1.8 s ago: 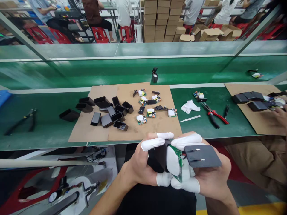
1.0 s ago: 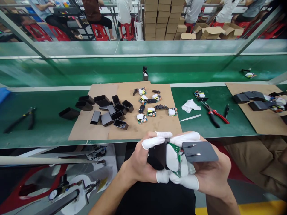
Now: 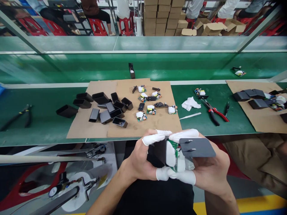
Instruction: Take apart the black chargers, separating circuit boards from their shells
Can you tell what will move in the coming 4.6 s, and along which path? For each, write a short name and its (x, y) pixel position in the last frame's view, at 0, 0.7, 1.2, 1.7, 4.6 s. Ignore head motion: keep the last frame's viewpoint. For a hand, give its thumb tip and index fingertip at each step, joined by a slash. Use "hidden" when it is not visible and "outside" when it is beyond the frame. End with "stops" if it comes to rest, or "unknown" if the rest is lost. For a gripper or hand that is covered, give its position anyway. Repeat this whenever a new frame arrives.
black charger shell: (158, 153) (158, 150) (155, 136) (154, 134) hidden
circuit board with black plug cover: (173, 155) (156, 138) (161, 122) (150, 122) hidden
left hand: (176, 182)/(166, 138) (146, 146)/(156, 133) (146, 141)/(154, 128) (153, 140)/(148, 128) (127, 138)/(122, 135)
right hand: (170, 170)/(180, 149) (168, 163)/(173, 140) (163, 145)/(166, 126) (160, 126)/(157, 121) unknown

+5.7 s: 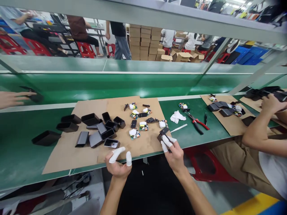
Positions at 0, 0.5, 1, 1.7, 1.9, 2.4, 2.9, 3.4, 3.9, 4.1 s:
black charger shell: (164, 137) (178, 141) (173, 136) (168, 136) (167, 136) (167, 136) (166, 137) (165, 138) (173, 138) (176, 139)
circuit board with black plug cover: (165, 131) (174, 132) (178, 129) (169, 130) (169, 130) (168, 130) (167, 131) (166, 132) (168, 132) (169, 132)
right hand: (164, 145)/(162, 139) (180, 140)/(176, 135) (172, 141)/(173, 134) (167, 141)/(167, 133) (166, 141)/(165, 133) (165, 141)/(164, 133) (166, 143)/(165, 137) (165, 143)/(166, 135) (179, 138)/(176, 135) (181, 139)/(174, 137)

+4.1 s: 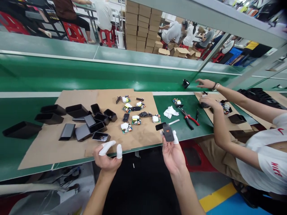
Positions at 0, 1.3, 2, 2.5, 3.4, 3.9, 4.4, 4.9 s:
black charger shell: (168, 133) (147, 94) (126, 81) stops
circuit board with black plug cover: (162, 126) (148, 85) (126, 77) stops
black charger shell: (101, 137) (101, 137) (100, 140) (102, 153) (137, 160) (132, 162) stops
circuit board with black plug cover: (126, 99) (126, 99) (126, 99) (127, 92) (153, 159) (142, 161) (140, 160) (139, 159)
left hand: (118, 144)/(111, 143) (113, 147)/(110, 146) (106, 140)/(90, 139) (109, 157)/(94, 146) (143, 170)/(136, 143) stops
right hand: (174, 133)/(167, 132) (154, 100)/(155, 95) (129, 97)/(128, 91) (122, 95)/(122, 92) (163, 180)/(157, 141) (147, 183)/(144, 147) (143, 179)/(140, 146) (141, 176)/(138, 146)

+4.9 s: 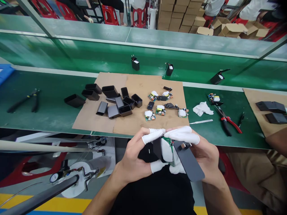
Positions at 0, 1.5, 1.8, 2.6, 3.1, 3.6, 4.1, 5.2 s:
black charger shell: (157, 149) (164, 140) (162, 137) (160, 137) (174, 126) (175, 125) (174, 125) (186, 128)
circuit board with black plug cover: (168, 150) (157, 126) (158, 126) (173, 124) (181, 122) (180, 123) (180, 122) hidden
left hand: (167, 162)/(164, 133) (162, 159)/(154, 131) (161, 148)/(153, 132) (159, 130)/(155, 126) (147, 120)/(146, 116) stops
right hand: (168, 167)/(171, 137) (171, 149)/(171, 129) (171, 136)/(166, 130) (161, 145)/(161, 132) (173, 134)/(177, 124) (176, 134)/(175, 128) (177, 133)/(176, 128) (194, 131)/(190, 125)

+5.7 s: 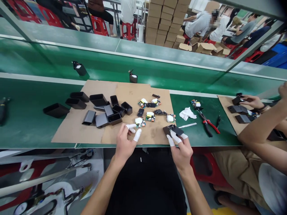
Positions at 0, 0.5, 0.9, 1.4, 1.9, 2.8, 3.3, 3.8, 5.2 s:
right hand: (170, 139)/(169, 132) (168, 138)/(166, 133) (168, 137)/(165, 129) (168, 137)/(166, 131) (178, 132)/(176, 126) (173, 136)/(172, 132) (169, 136)/(171, 130) (168, 136)/(170, 130) (167, 136)/(166, 131)

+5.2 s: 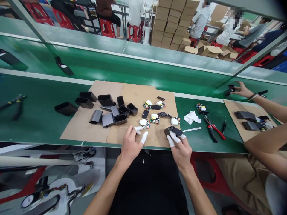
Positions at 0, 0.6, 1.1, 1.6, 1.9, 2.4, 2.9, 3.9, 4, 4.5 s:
black charger shell: (170, 132) (175, 133) (177, 136) (127, 143) (84, 140) (90, 130) (93, 127) stops
circuit board with black plug cover: (175, 131) hidden hidden (131, 138) (84, 138) (91, 129) (93, 127) stops
black charger shell: (132, 109) (132, 109) (132, 109) (132, 109) (132, 109) (134, 115) (133, 149) (129, 151) (130, 153) (143, 158)
circuit board with black plug cover: (144, 124) (144, 124) (144, 124) (144, 124) (144, 124) (144, 124) (144, 124) (149, 126) (155, 132) (159, 164)
left hand: (144, 133)/(143, 131) (145, 133)/(143, 131) (145, 132)/(143, 133) (131, 151)/(125, 138) (93, 140)/(74, 137) (94, 136)/(83, 123) (133, 151)/(120, 135) (138, 159)/(129, 142) (140, 163)/(132, 142) (154, 173)/(144, 143)
right hand: (171, 140)/(171, 134) (180, 135)/(181, 129) (180, 136)/(174, 132) (133, 151)/(131, 143) (116, 130)/(120, 113) (130, 122)/(125, 109) (134, 148)/(134, 133) (144, 128)/(147, 122) (154, 135)/(154, 124) (158, 184)/(161, 145)

